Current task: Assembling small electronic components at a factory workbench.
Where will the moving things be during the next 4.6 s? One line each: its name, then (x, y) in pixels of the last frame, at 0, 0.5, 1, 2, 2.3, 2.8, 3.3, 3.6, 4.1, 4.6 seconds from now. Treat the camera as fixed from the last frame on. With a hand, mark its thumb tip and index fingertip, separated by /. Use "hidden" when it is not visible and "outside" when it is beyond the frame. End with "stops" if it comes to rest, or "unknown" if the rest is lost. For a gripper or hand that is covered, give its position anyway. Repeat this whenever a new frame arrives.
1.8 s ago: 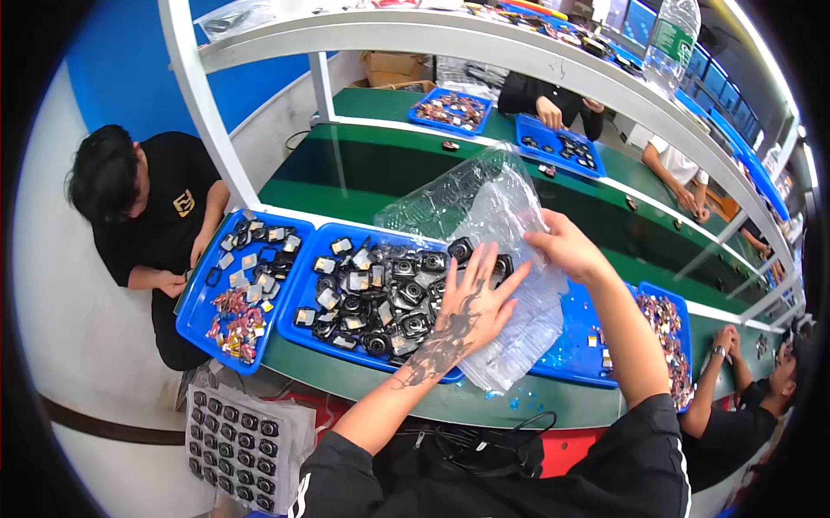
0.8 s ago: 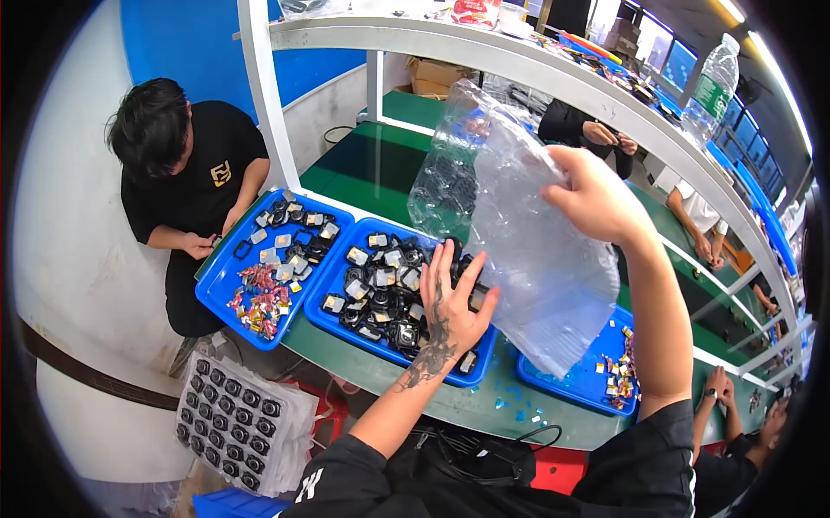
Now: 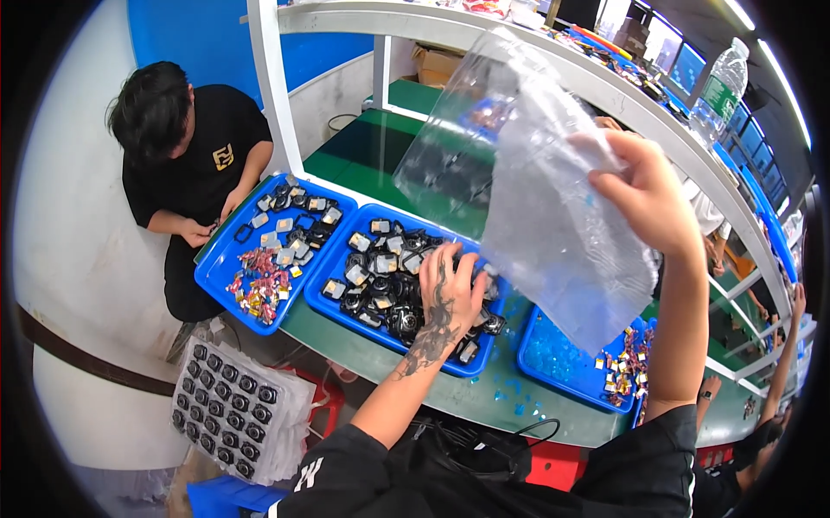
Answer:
clear plastic blister tray: (506, 162) (379, 343) outside outside stops
thin white foam sheet: (564, 210) (452, 315) (240, 507) outside stops
clear blister tray for black watch cases: (226, 411) (226, 411) (226, 411) (225, 408) (222, 409) (227, 406) (219, 411) (216, 415) (215, 416) (209, 418)
left hand: (481, 275)/(473, 258) (318, 400)/(333, 353) outside (224, 454)/(219, 452) (225, 451)/(217, 453) (227, 448)/(224, 455) (218, 441)/(205, 441) (218, 444)/(197, 436) (217, 445)/(193, 432) (213, 451)/(184, 437)
right hand: (596, 183)/(581, 152) (546, 289)/(506, 238) (248, 501)/(238, 474) (284, 372)/(286, 360) (269, 373)/(261, 360) (257, 377)/(257, 355) (246, 382)/(228, 371) (242, 387)/(224, 376) (239, 386)/(220, 372) (234, 378)/(211, 360)

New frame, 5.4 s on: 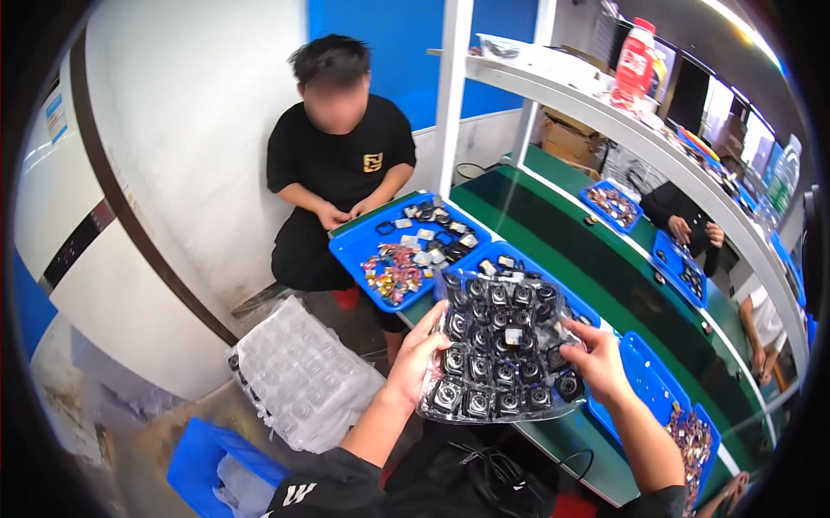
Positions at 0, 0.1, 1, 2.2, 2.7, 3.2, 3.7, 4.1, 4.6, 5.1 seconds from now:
clear blister tray for black watch cases: (499, 343) (524, 347) (562, 303) (575, 261) (550, 256) (572, 230) (550, 214) (539, 200) (214, 297) (222, 491)
left hand: (448, 341)/(450, 302) (463, 335)/(466, 301) (431, 248)/(463, 254) (473, 236)/(463, 229) (476, 272)/(459, 262) (483, 230)/(469, 234) (477, 208)/(468, 222) (457, 187)/(455, 211) (181, 362)/(191, 362) (243, 508)/(243, 514)
right hand: (560, 353)/(562, 322) (573, 367)/(578, 336) (594, 358)/(582, 350) (596, 333)/(600, 329) (621, 281)/(617, 280) (637, 244)/(629, 240) (635, 243)/(611, 239) (557, 293)/(551, 272) (567, 270)/(566, 262) (593, 284)/(591, 276)

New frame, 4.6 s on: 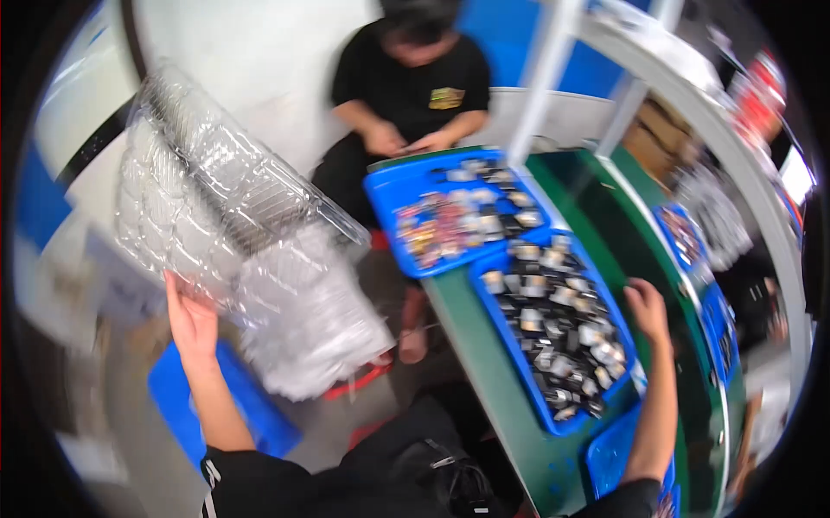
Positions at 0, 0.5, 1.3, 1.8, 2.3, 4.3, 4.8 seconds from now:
clear blister tray for black watch cases: (220, 201) (192, 396) (204, 413) (204, 413) hidden hidden hidden
thin white foam sheet: (309, 315) (309, 315) (300, 299) (211, 327) (245, 436) (202, 415) (202, 415)
left hand: (173, 265)/(183, 267) (208, 417)/(206, 424) (316, 363)/(309, 348) (157, 357)/(157, 356) (231, 453)/(240, 459) (258, 300)/(252, 307) (264, 289)/(245, 269)
right hand: (630, 293)/(631, 283) (648, 321)/(649, 310) (379, 313)/(392, 313) (375, 312)/(384, 304) (381, 298)/(390, 288) (344, 288)/(341, 262) (340, 287)/(331, 260)

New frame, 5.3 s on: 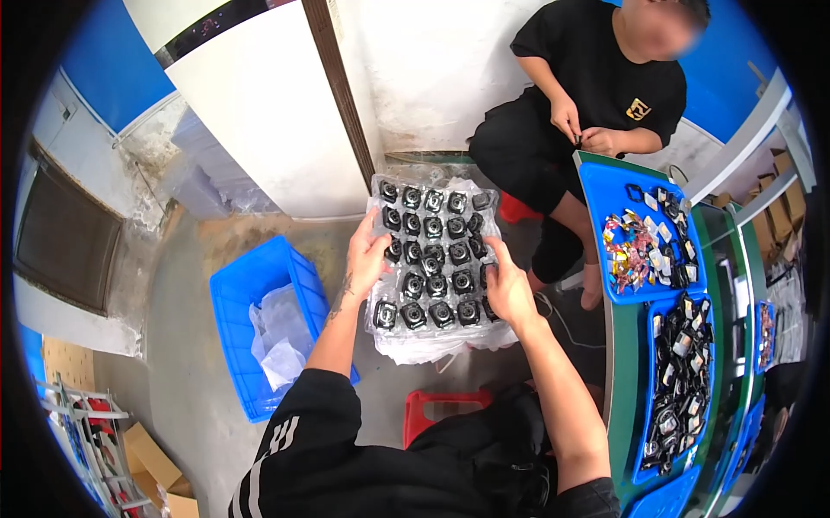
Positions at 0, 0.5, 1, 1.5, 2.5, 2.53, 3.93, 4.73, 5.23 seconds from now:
clear blister tray for black watch cases: (433, 258) (435, 256) (631, 282) (668, 284) (701, 272) (702, 269) (711, 200) (717, 174) (711, 161)
left hand: (388, 239)/(377, 208) (364, 232)/(360, 190) (583, 224)/(574, 173) (619, 201)/(624, 210) (679, 230)/(676, 222) (683, 230)/(679, 222) (645, 197)/(641, 180) (660, 131)/(654, 131) (640, 120)/(637, 117)
right hand: (492, 271)/(490, 239) (502, 267)/(502, 230) (687, 309)/(695, 272) (719, 312)/(713, 292) (726, 328)/(721, 310) (729, 326)/(725, 312) (780, 215)/(771, 227) (792, 167)/(781, 180) (790, 198)/(795, 184)

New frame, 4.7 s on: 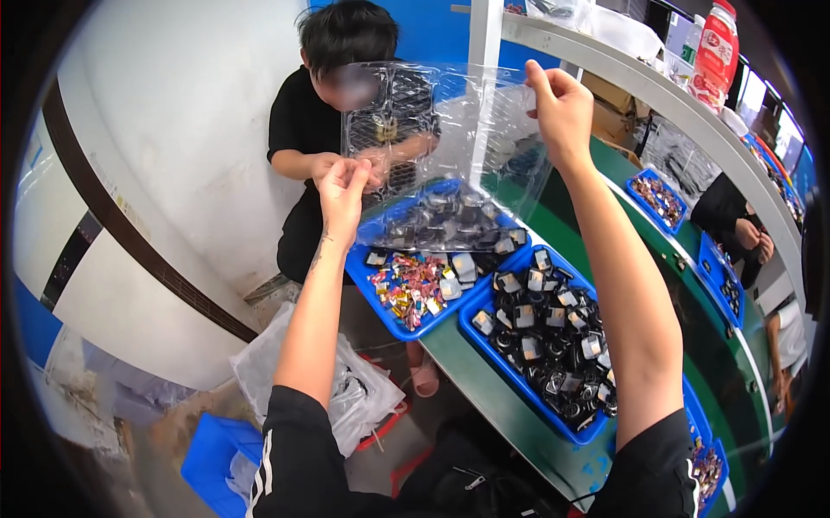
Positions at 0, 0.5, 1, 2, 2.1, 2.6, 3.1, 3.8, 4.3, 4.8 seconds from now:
clear blister tray for black watch cases: (444, 155) (419, 156) (188, 413) (250, 503) (250, 503) (250, 503) (250, 503) hidden hidden hidden
thin white foam sheet: (324, 382) (324, 382) (324, 382) (268, 400) (272, 396) (276, 394) (220, 486) outside (253, 502) (253, 502)
left hand: (372, 167)/(370, 170) (336, 183)/(335, 181) (180, 460)/(175, 457) (339, 427)/(326, 416) (342, 419)/(333, 409) (349, 418)/(345, 416) (266, 503)/(266, 510) (268, 501)/(269, 508) (278, 430)/(271, 425) (273, 418)/(264, 414)
right hand: (523, 65)/(525, 88) (531, 99)/(538, 76) (574, 318)/(573, 304) (371, 382)/(376, 380) (375, 376)/(380, 373) (372, 379)/(375, 374) (378, 371)/(379, 360) (358, 378)/(364, 363) (352, 368)/(354, 358) (345, 362)/(352, 347)

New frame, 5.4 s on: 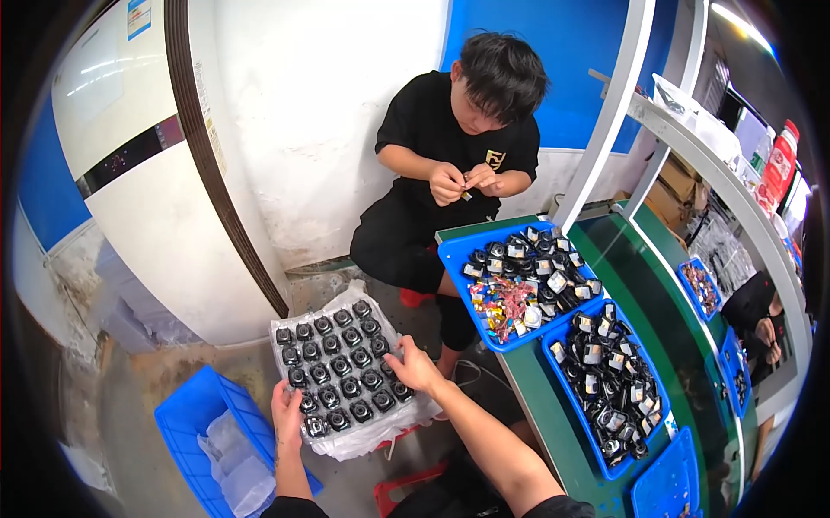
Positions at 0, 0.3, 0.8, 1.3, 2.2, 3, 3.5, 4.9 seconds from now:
clear blister tray for black watch cases: (341, 368) (344, 368) (339, 368) (327, 386) (635, 446) (724, 431) (724, 401) (731, 320)
left hand: (300, 393)/(294, 380) (296, 393)/(290, 378) (303, 390)/(289, 368) (309, 400)/(295, 375) (498, 375)/(504, 331) (513, 336)/(538, 329) (548, 266)/(582, 276) (627, 237)/(612, 245)
right hand: (387, 356)/(396, 346) (390, 357)/(396, 342) (399, 361)/(396, 342) (404, 371)/(399, 348) (608, 448)/(621, 419) (625, 511)/(656, 431) (654, 451)/(675, 416) (714, 374)/(734, 346)

